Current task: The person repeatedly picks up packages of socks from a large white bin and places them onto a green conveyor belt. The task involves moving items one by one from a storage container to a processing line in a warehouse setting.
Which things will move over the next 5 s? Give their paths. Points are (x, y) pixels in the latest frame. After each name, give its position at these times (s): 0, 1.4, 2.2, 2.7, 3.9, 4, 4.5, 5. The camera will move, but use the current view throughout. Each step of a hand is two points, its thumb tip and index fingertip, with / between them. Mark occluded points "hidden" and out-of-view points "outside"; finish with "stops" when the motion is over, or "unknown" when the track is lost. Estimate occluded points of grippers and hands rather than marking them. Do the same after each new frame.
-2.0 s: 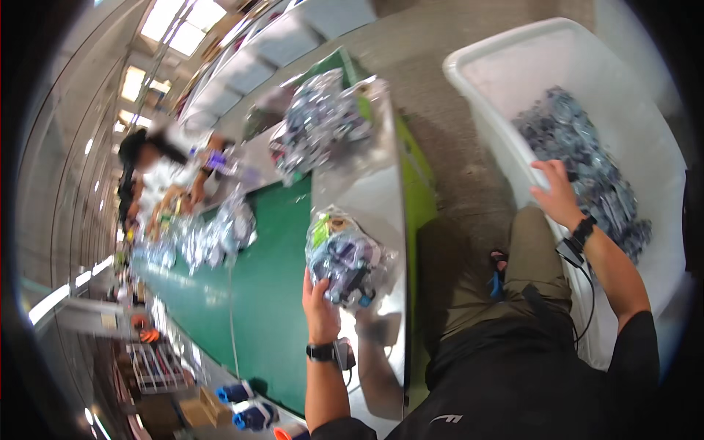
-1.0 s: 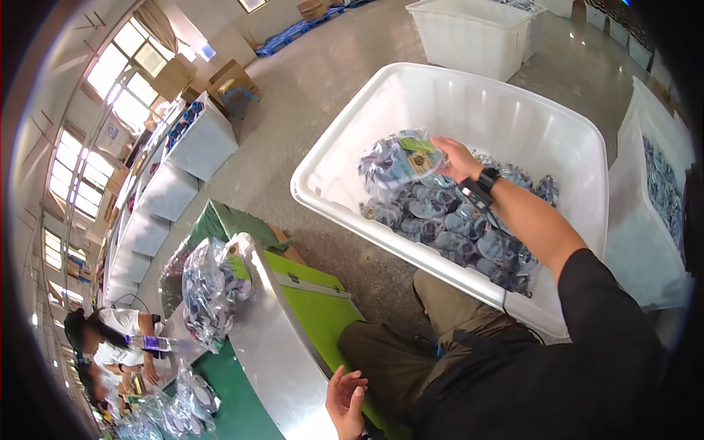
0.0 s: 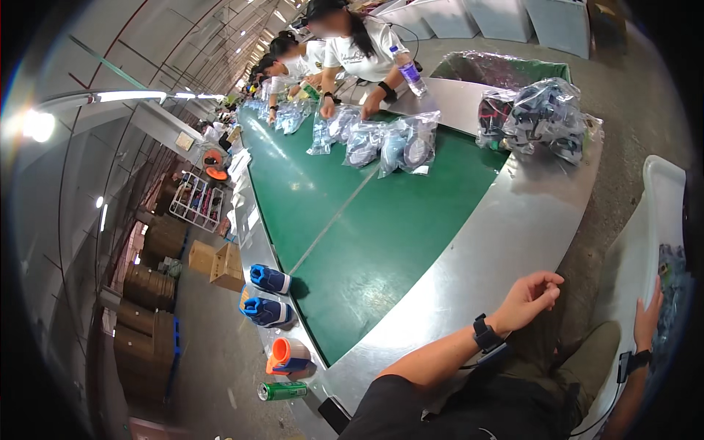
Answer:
clear bag of blue-purple footwear: (408, 145) (408, 145) (408, 145) (408, 145) (408, 145) (408, 145) (438, 161) (446, 175)
left hand: (556, 291)/(563, 281) (555, 293)/(561, 284) (555, 293)/(562, 283) (555, 293)/(562, 283) (551, 293)/(558, 283) (545, 286)/(554, 278) (408, 154)/(393, 152) (426, 206)/(411, 188)

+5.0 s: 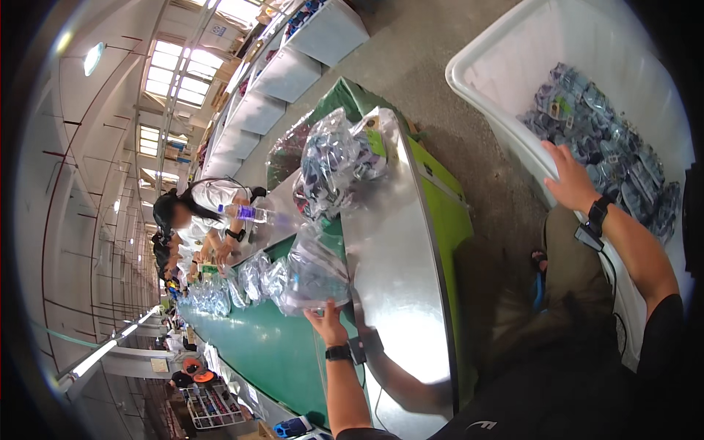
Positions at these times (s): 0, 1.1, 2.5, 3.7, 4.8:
clear bag of blue-purple footwear: (316, 275) (438, 288) (590, 93) hidden hidden
clear bag of blue-purple footwear: (276, 280) (276, 280) (276, 280) (308, 278) (376, 289)
left hand: (329, 303)/(312, 298) (389, 305)/(407, 288) (439, 307)/(439, 296) (294, 288)/(284, 291) (360, 316)/(344, 300)
right hand: (551, 180)/(546, 144) (548, 172)/(547, 145) (590, 85)/(583, 90) (543, 187)/(540, 166) (538, 190)/(541, 175)

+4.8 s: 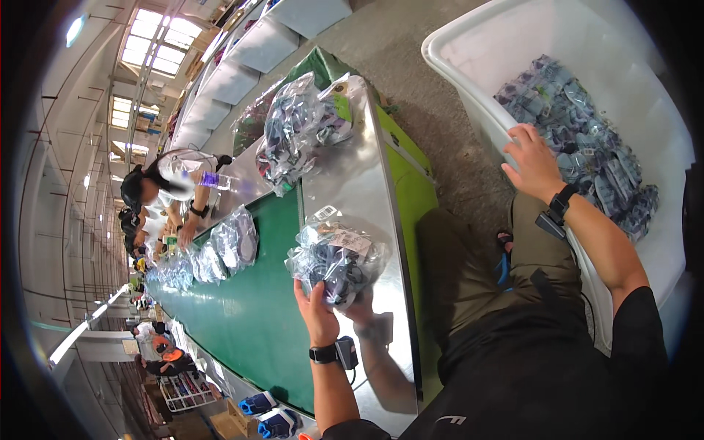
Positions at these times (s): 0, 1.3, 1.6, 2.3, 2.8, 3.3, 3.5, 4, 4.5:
clear bag of blue-purple footwear: (336, 258) (570, 61) (518, 61) (507, 110) stops
clear bag of blue-purple footwear: (234, 239) (234, 239) (234, 239) (234, 239) (234, 239) (234, 239) (250, 233) (256, 234) (275, 242)
left hand: (318, 284)/(302, 268) (383, 243)/(383, 237) (384, 246)/(385, 244) (386, 242)/(386, 236) (402, 238)/(402, 229) (304, 234)/(293, 228) (272, 237)/(257, 236) (262, 243)/(254, 255) (285, 252)/(281, 261)
right hand: (508, 168)/(511, 153) (602, 64)/(592, 73) (540, 62)/(543, 72) (532, 132)/(528, 140) (518, 161)/(518, 126) (528, 156)/(523, 122) (532, 154)/(525, 121) (535, 153)/(527, 118) (537, 151)/(528, 116)

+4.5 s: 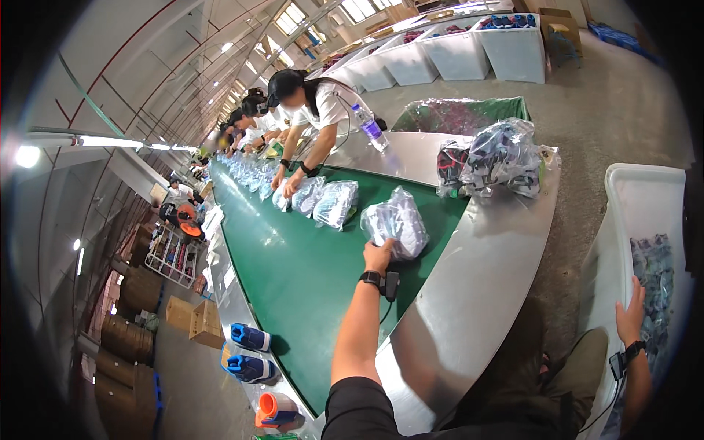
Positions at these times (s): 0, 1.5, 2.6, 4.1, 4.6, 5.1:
clear bag of blue-purple footwear: (394, 225) (571, 352) (648, 353) hidden hidden hidden
clear bag of blue-purple footwear: (336, 205) (336, 205) (336, 205) (336, 205) (363, 211) (383, 230)
left hand: (392, 239)/(376, 243) (530, 344)/(542, 325) (488, 299)/(490, 289) (393, 230)/(377, 215) (379, 222)/(354, 211) (390, 257)/(383, 249)
right hand: (624, 307)/(637, 277) (617, 315)/(612, 316) (648, 349)/(651, 350) (621, 313)/(634, 288) stops

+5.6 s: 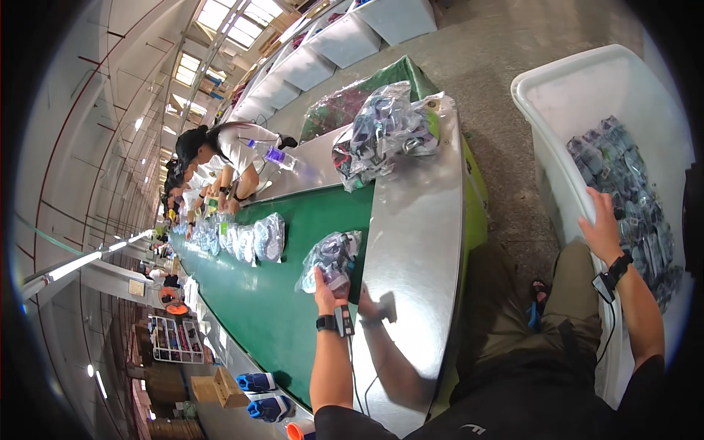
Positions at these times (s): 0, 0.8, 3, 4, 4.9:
clear bag of blue-purple footwear: (330, 262) (465, 286) (620, 198) (620, 198) (613, 190)
left hand: (311, 269)/(324, 265) (407, 312)/(440, 283) (495, 321)/(497, 292) (419, 282)/(423, 277) (399, 290)/(399, 297)
right hand: (587, 220)/(590, 189) (564, 265)/(565, 238) (616, 225)/(616, 229) (654, 157)/(651, 165) (596, 204)/(601, 188)

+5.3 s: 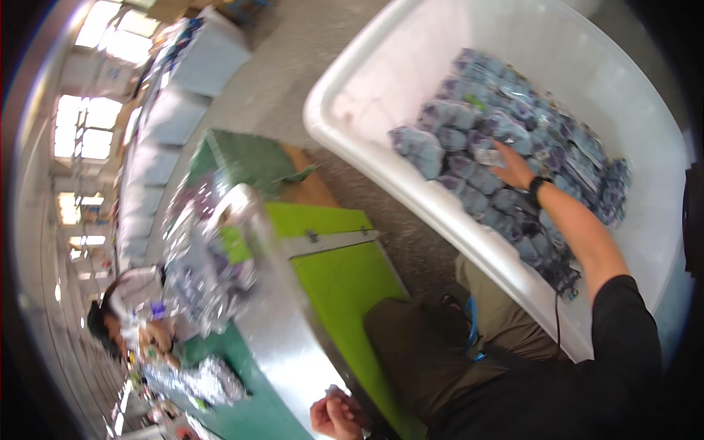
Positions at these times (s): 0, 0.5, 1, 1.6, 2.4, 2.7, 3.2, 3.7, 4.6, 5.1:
clear bag of blue-purple footwear: (220, 381) (220, 381) (226, 373) (238, 349) (278, 396) (273, 381) (389, 398) (508, 386) (526, 122) hidden
left hand: (330, 399)/(335, 400) (312, 385)/(312, 374) (239, 380)/(229, 381) (234, 363)/(238, 367) (259, 419)/(267, 403) (267, 397)/(265, 387) (353, 438)/(332, 383) (431, 407)/(423, 369) (349, 390)/(348, 382) (339, 380)/(338, 370)
right hand: (494, 169)/(494, 142) (517, 210)/(503, 205) (505, 217)/(498, 209) (506, 201)/(504, 198) (501, 219)/(498, 215) (496, 229)/(494, 223) (481, 303)/(465, 295) (534, 363)/(519, 342) (542, 168)/(541, 171) (501, 243)/(495, 217)

